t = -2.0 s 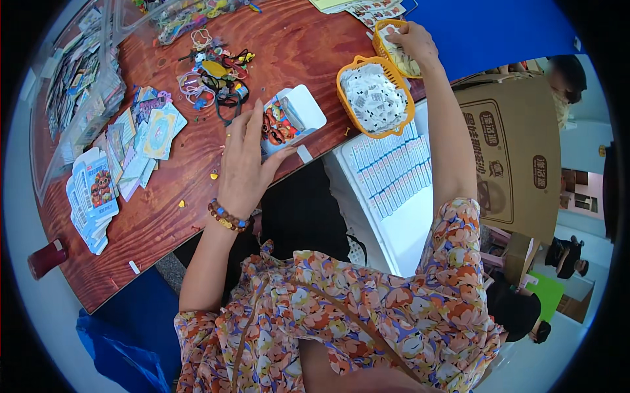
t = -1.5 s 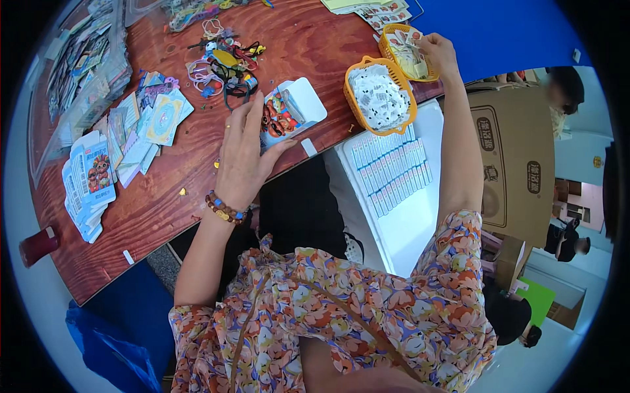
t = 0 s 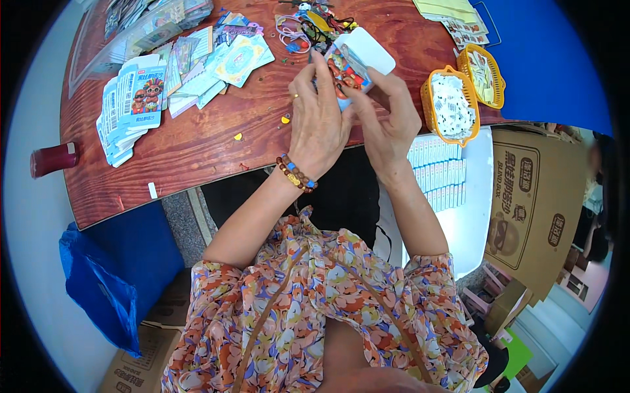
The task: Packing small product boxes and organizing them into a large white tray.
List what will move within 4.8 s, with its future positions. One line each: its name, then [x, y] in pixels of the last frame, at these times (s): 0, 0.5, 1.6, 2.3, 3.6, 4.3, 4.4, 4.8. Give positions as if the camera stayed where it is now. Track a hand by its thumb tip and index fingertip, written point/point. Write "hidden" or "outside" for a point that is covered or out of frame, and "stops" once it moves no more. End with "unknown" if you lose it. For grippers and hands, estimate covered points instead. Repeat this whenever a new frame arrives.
small blue cartoon-printed product box: [350, 70] [341, 104] [329, 133] [329, 138] [363, 163] [433, 194] [435, 191] [433, 188]
left hand: [353, 106]/[313, 53] [340, 106]/[321, 69] [319, 130]/[321, 100] [321, 130]/[314, 96] [351, 153]/[359, 131] [428, 188]/[446, 179] [429, 186]/[445, 178] [425, 185]/[439, 179]
right hand: [355, 93]/[368, 70] [364, 101]/[360, 78] [356, 104]/[341, 91] [354, 118]/[342, 104] [370, 168]/[367, 155] [423, 205]/[424, 194] [426, 203]/[427, 193] [426, 196]/[429, 187]

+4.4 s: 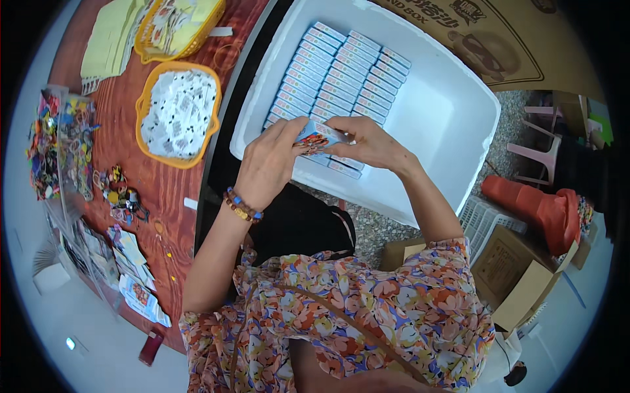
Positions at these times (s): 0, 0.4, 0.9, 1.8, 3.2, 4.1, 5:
small blue cartoon-printed product box: [317, 139] [330, 121] [324, 130] [394, 52] [399, 61] [396, 55] [396, 55]
left hand: [301, 146]/[304, 119] [317, 131]/[320, 109] [316, 139]/[307, 123] [370, 56]/[375, 45] [386, 75]/[404, 63] [321, 180]/[324, 151] [322, 180]/[326, 162]
right hand: [330, 152]/[325, 138] [334, 136]/[332, 120] [399, 70]/[404, 61] [387, 80]/[397, 72] [383, 83]/[402, 77] [393, 80]/[406, 64] [391, 73]/[405, 60]

